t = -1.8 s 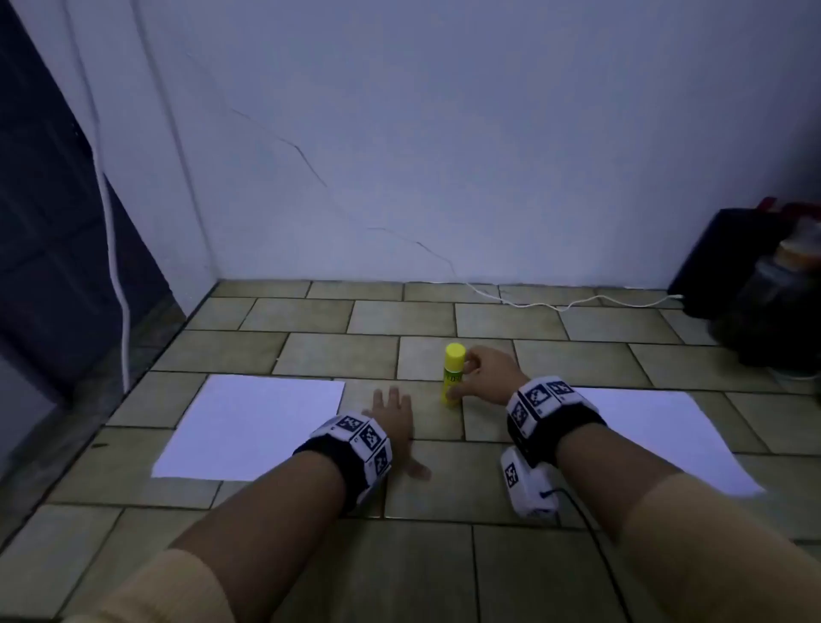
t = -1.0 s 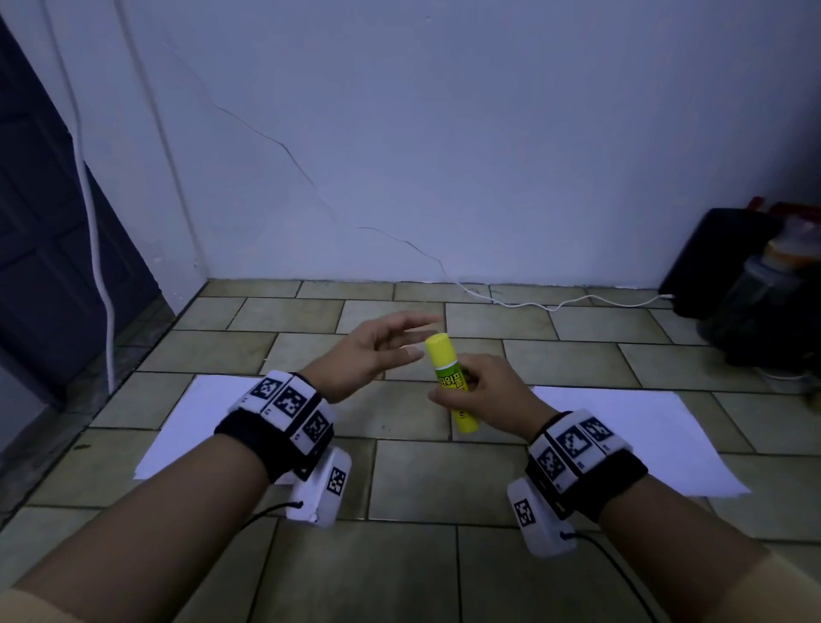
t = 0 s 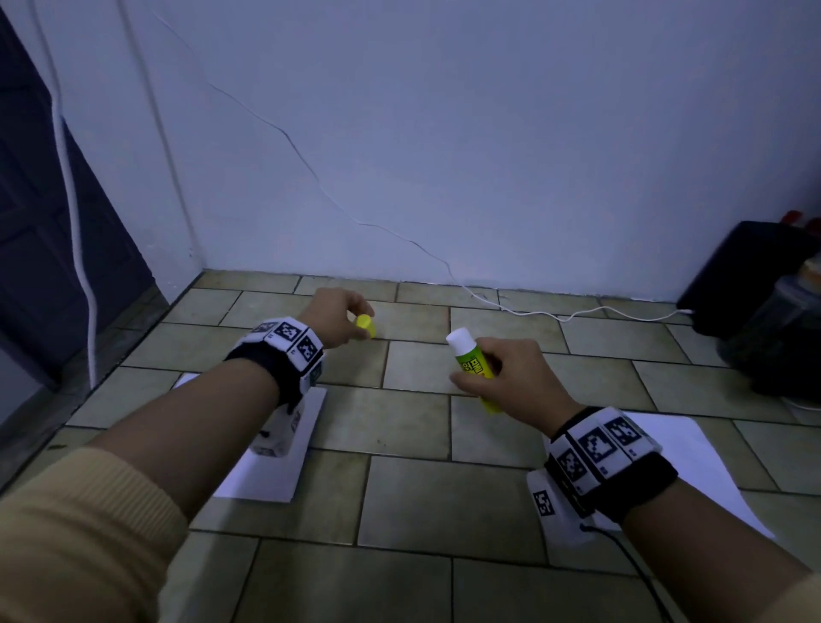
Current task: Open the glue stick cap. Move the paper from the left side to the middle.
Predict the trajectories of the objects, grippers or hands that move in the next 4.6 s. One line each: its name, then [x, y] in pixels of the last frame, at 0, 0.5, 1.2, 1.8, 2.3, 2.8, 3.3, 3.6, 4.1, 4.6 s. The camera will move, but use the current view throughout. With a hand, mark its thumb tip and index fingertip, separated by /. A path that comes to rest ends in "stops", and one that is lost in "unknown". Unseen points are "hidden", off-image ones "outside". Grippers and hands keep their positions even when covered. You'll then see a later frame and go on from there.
yellow glue stick: [477, 369] [475, 371] [453, 351] [441, 344] [433, 349] [437, 360] [435, 361] [432, 360] [445, 405] [592, 411]
yellow glue cap: [366, 324] [350, 334] stops
left hand: [368, 334]/[369, 317] [348, 331]/[355, 318] [459, 346]/[457, 353] [420, 322]/[441, 320] [409, 328]/[431, 322] [420, 333]/[433, 328] [414, 332]/[434, 331] [419, 325]/[432, 332] [438, 381]/[454, 381] [342, 445]/[327, 390]
right hand: [453, 373]/[485, 379] [450, 376]/[471, 376] [443, 373]/[471, 341] [462, 369]/[470, 336] [450, 382]/[450, 374] [466, 370]/[446, 406] [474, 374]/[438, 414] [458, 386]/[446, 408] [425, 428]/[431, 414] [576, 432]/[581, 429]

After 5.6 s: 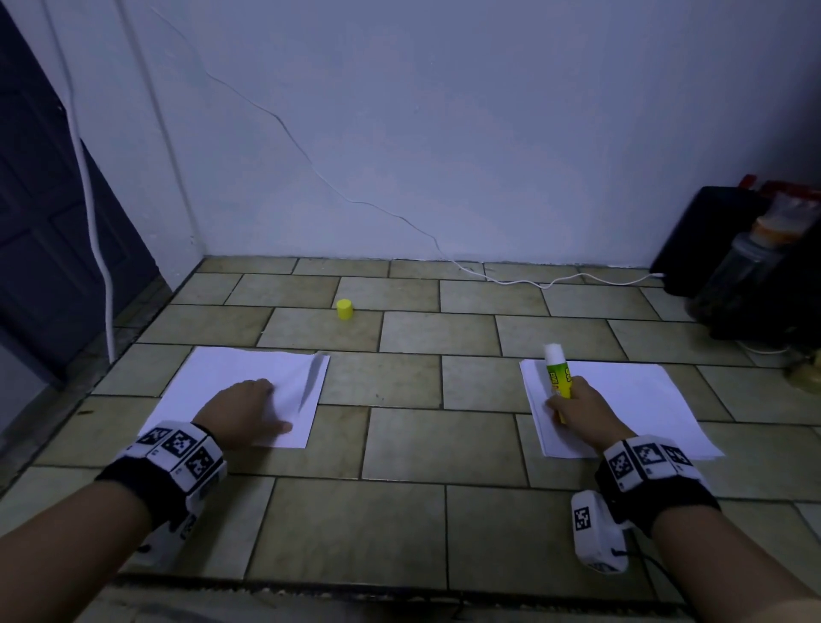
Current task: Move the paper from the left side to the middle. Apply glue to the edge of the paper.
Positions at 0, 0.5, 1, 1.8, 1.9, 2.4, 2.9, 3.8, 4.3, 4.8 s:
yellow glue stick: [559, 379] [560, 378] [556, 378] [555, 377] [555, 378] [554, 378] [471, 378] [459, 399] [459, 400] [465, 376]
white paper sheet: [244, 389] [321, 332] [287, 375] [244, 315] [237, 322] [411, 395] [415, 413] [408, 419] [406, 420] [414, 421]
stack of white paper: hidden [248, 399] [248, 399] [248, 399] [248, 399] [248, 399] [232, 392] [253, 394] [248, 392] [239, 386]
left hand: [291, 421]/[269, 390] [300, 330]/[315, 311] [334, 434]/[312, 380] [194, 328]/[225, 289] [188, 318]/[216, 285] [434, 433]/[439, 417] [381, 420]/[341, 375] [266, 426]/[227, 380] [259, 448]/[277, 383] [386, 436]/[416, 397]
right hand: [551, 401]/[559, 399] [549, 401]/[559, 400] [547, 402]/[557, 400] [547, 402]/[555, 400] [548, 401]/[556, 400] [549, 401]/[556, 402] [446, 411]/[478, 388] [443, 441]/[469, 388] [444, 441]/[468, 389] [458, 393]/[474, 386]

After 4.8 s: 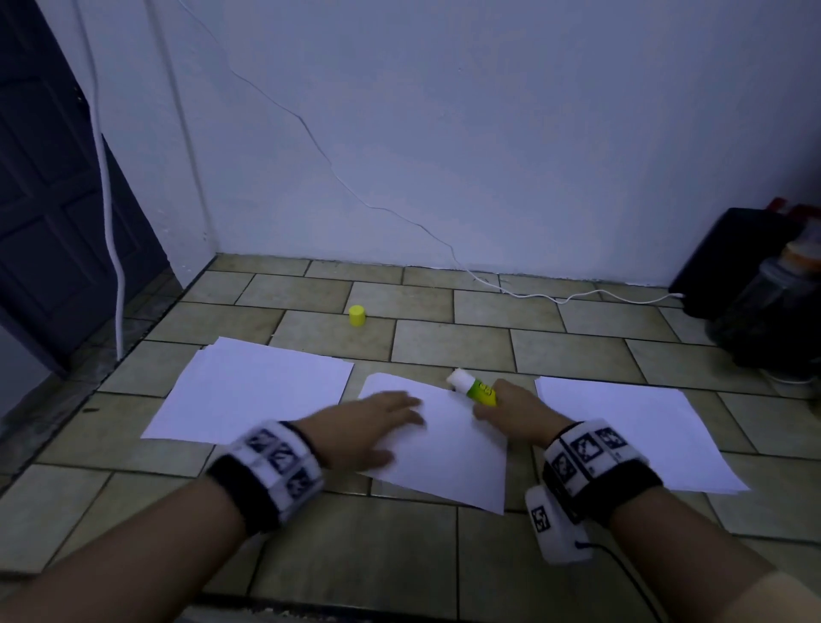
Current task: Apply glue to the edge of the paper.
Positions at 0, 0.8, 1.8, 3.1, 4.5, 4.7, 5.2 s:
yellow glue stick: [480, 392] [469, 353] [513, 362] [513, 428] [511, 396] [525, 410] [494, 354]
white paper sheet: [434, 443] [434, 429] [436, 445] [453, 436] [441, 436] [439, 439] [450, 468]
left hand: [397, 452]/[429, 412] [433, 468]/[447, 390] [420, 429]/[443, 399] [418, 426]/[443, 392] [429, 435]/[446, 397] [433, 437]/[458, 397] [419, 423]/[432, 391]
right hand: [472, 409]/[488, 403] [463, 361]/[467, 340] [507, 345]/[516, 356] [500, 431]/[507, 412] [505, 401]/[505, 380] [515, 414]/[518, 394] [480, 351]/[499, 337]

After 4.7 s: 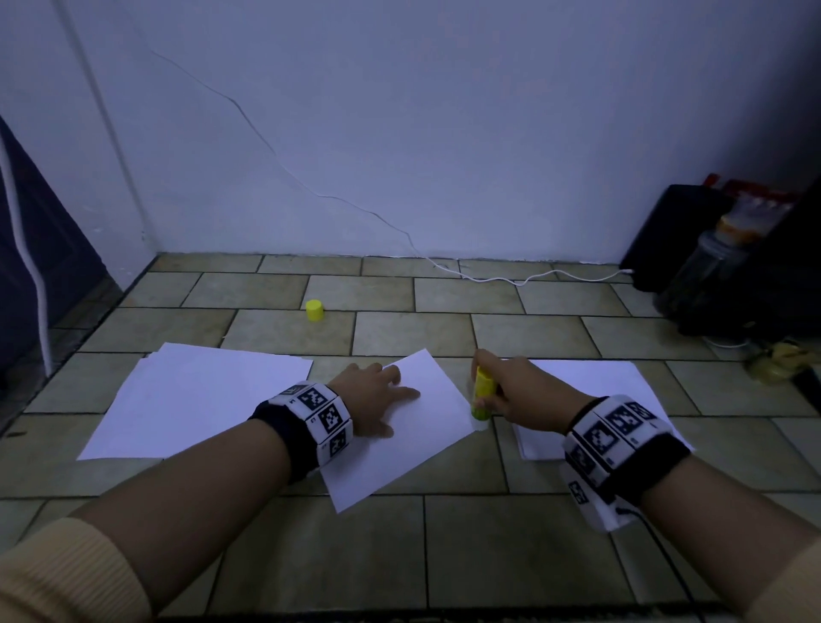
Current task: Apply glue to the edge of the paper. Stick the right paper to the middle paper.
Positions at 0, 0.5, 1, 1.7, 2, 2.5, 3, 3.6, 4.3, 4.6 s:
yellow glue stick: [484, 394] [451, 341] [389, 338] [487, 373] [495, 378] [426, 298] [337, 311] stops
white paper sheet: [400, 430] [412, 459] [407, 426] [421, 424] [422, 426] [412, 408] stops
white paper sheet: [603, 389] [603, 389] [603, 389] [603, 389] [603, 389] [603, 389] [603, 389] [603, 389] [581, 405] [587, 390]
left hand: [397, 429]/[421, 386] [383, 416]/[394, 382] [373, 411]/[373, 379] [369, 419]/[376, 366] [360, 424]/[372, 364] [364, 438]/[356, 374] [353, 446]/[358, 364] [351, 449]/[356, 367] stops
right hand: [476, 399]/[478, 378] [439, 338]/[457, 323] [386, 343]/[395, 324] [484, 381]/[480, 360] [491, 383]/[485, 362] [425, 294]/[419, 301] [335, 326]/[342, 303] [384, 331]/[398, 308] [535, 459]/[559, 375] [557, 409]/[566, 361]

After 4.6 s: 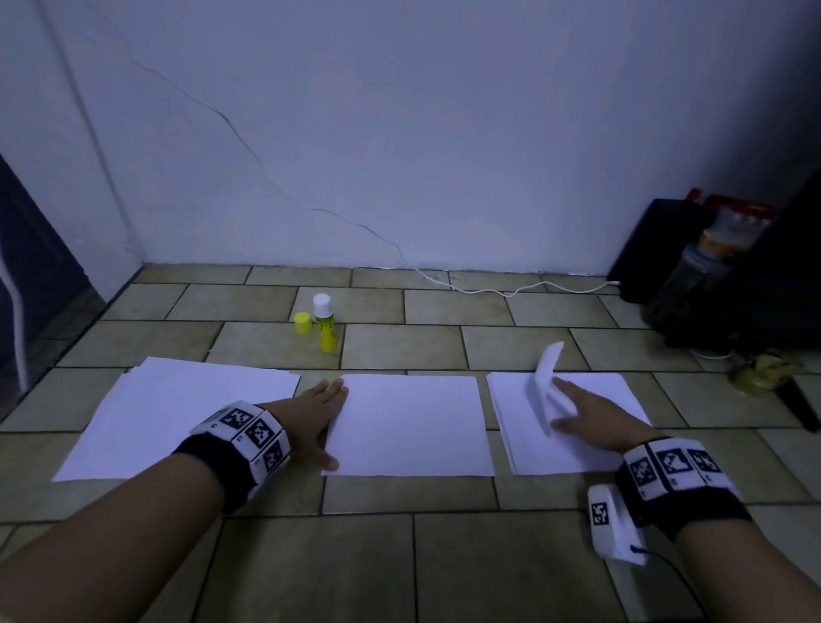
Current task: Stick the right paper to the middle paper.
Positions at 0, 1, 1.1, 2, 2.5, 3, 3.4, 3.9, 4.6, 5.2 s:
white paper sheet: [577, 405] [420, 411] [419, 411] [421, 414] [420, 414] [413, 421] [410, 423] [408, 423] [396, 422] [397, 422]
left hand: [339, 465]/[343, 384] [344, 465]/[342, 383] [344, 465]/[342, 383] [343, 465]/[342, 384] [345, 463]/[343, 382] [336, 440]/[343, 375] [322, 395]/[338, 377] [349, 458]/[350, 374] [344, 464]/[348, 375] [337, 475]/[349, 376]
right hand: [547, 423]/[556, 374] [365, 414]/[402, 372] [366, 417]/[402, 373] [368, 423]/[401, 378] [364, 428]/[400, 378] [356, 427]/[381, 401] [383, 435]/[378, 402] [373, 444]/[383, 403] [385, 448]/[391, 379] [404, 451]/[451, 375]

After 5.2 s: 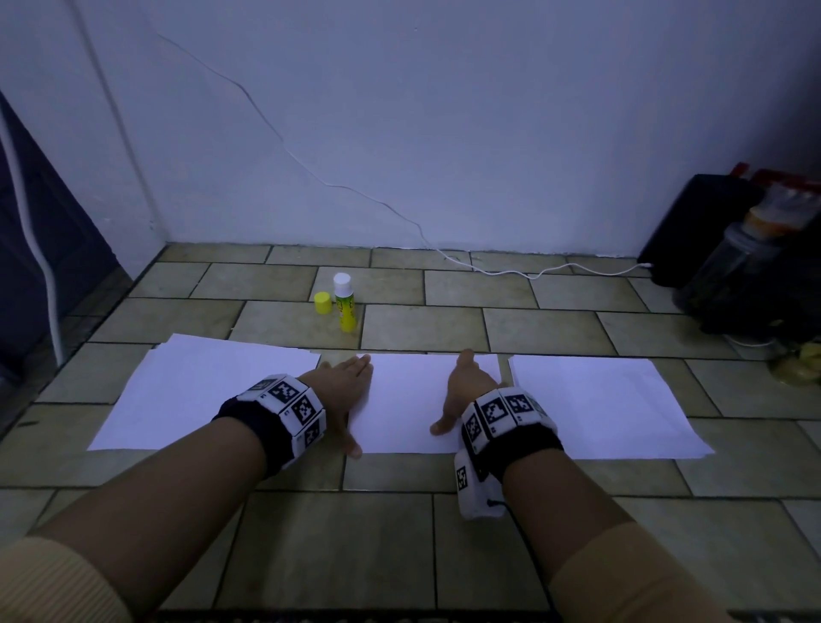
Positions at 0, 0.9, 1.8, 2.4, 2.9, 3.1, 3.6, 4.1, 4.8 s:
white paper sheet: [417, 402] [404, 432] [415, 427] [429, 419] [424, 413] [419, 413] [420, 415] [422, 446] [430, 441]
left hand: [357, 452]/[369, 356] [374, 430]/[381, 373] [380, 444]/[362, 358] [361, 424]/[369, 396] [379, 458]/[355, 365] [380, 457]/[358, 363] [394, 422]/[358, 373] [399, 436]/[381, 393] [399, 442]/[370, 363]
right hand: [423, 432]/[471, 357] [396, 423]/[401, 376] [429, 414]/[448, 361] [383, 411]/[410, 381] [374, 420]/[367, 369] [410, 394]/[420, 363] [437, 421]/[466, 372] [394, 421]/[402, 379] [425, 416]/[445, 363]

